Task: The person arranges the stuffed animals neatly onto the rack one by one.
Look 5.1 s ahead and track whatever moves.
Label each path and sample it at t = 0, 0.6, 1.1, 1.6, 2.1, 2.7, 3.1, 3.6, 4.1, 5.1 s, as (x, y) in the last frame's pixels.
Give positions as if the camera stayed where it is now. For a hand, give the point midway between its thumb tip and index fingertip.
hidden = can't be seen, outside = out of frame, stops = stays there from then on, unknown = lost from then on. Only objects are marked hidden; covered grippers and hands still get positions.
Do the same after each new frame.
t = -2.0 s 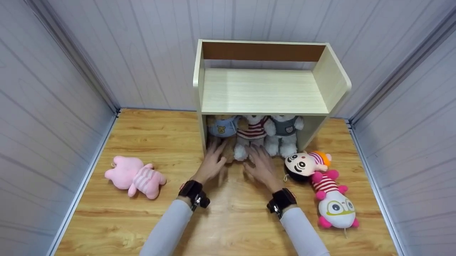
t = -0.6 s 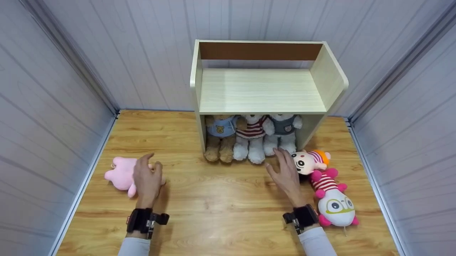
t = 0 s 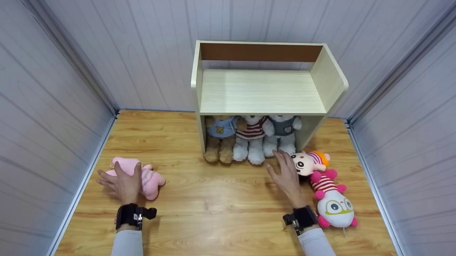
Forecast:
pink frog plush: (135, 176) (136, 177) (147, 166) (174, 158) (197, 158) (220, 155) (223, 156) (228, 152) (229, 152) (240, 159)
left hand: (124, 162) (123, 164) (137, 154) (166, 146) (193, 148) (217, 148) (221, 149) (216, 147) (217, 145) (230, 152)
right hand: (268, 156) (269, 157) (266, 157) (263, 158) (250, 162) (234, 167) (231, 169) (241, 164) (240, 167) (246, 166)

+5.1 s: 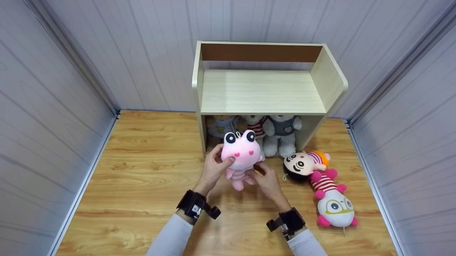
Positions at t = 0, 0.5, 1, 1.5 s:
pink frog plush: (241, 158) (258, 147) (285, 119) (302, 87)
left hand: (231, 151) (230, 148) (215, 154) (210, 158)
right hand: (246, 166) (262, 156) (286, 132) (300, 106)

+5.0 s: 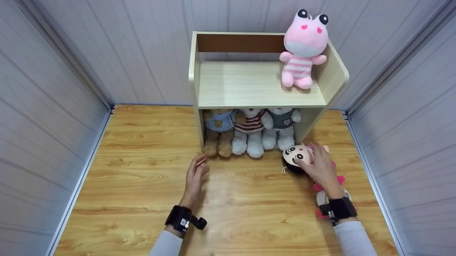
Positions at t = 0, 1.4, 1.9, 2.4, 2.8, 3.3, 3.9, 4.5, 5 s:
Shin-chan boy doll with orange shorts: (302, 156) (306, 151) (281, 154) (269, 158) (265, 158) (253, 161) (249, 166) (253, 163) (263, 142)
left hand: (202, 159) (216, 156) (238, 155) (249, 158) (247, 157) (238, 152) (235, 149) (233, 143) (219, 155)
right hand: (301, 149) (300, 155) (277, 161) (265, 165) (260, 168) (266, 163) (259, 171) (259, 169) (269, 151)

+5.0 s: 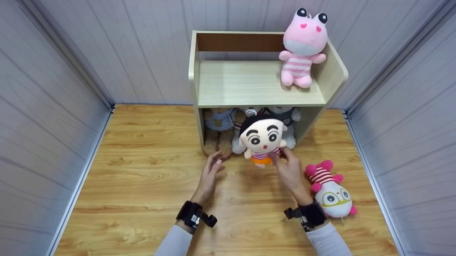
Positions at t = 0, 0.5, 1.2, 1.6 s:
Shin-chan boy doll with orange shorts: (262, 140) (274, 99) (264, 57) (262, 50)
right hand: (269, 150) (278, 115) (269, 77) (266, 70)

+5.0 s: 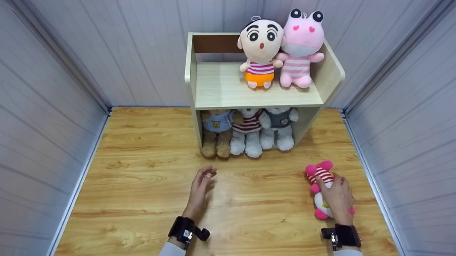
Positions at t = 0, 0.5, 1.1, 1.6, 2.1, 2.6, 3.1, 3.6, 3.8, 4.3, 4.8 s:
white and pink panda plush with yellow glasses: (327, 191) (324, 191) (301, 186) (273, 192) (261, 198) (256, 195) (250, 181) (250, 179) (253, 176) (249, 174) (245, 175)
left hand: (208, 169) (209, 169) (216, 171) (230, 178) (243, 184) (238, 187) (228, 182) (231, 186) (231, 185) (236, 173) (235, 174)
right hand: (324, 174) (317, 176) (296, 171) (265, 179) (252, 189) (266, 179) (274, 172) (270, 170) (273, 167) (262, 160) (257, 159)

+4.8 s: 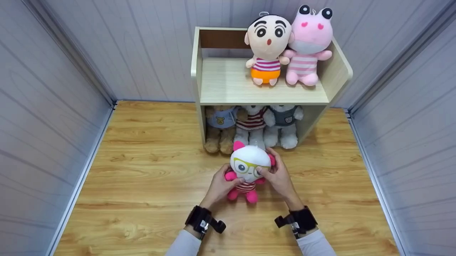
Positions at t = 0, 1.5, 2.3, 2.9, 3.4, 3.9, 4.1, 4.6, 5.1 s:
white and pink panda plush with yellow glasses: (249, 171) (245, 131) (233, 59) (230, 50) (228, 47) stops
left hand: (238, 170) (233, 138) (221, 72) (219, 61) (218, 56) (224, 67) (231, 81) (229, 101) (224, 107)
right hand: (260, 156) (260, 162) (262, 163) (260, 164) (260, 164) (262, 161) (268, 150) (273, 105) (262, 79)

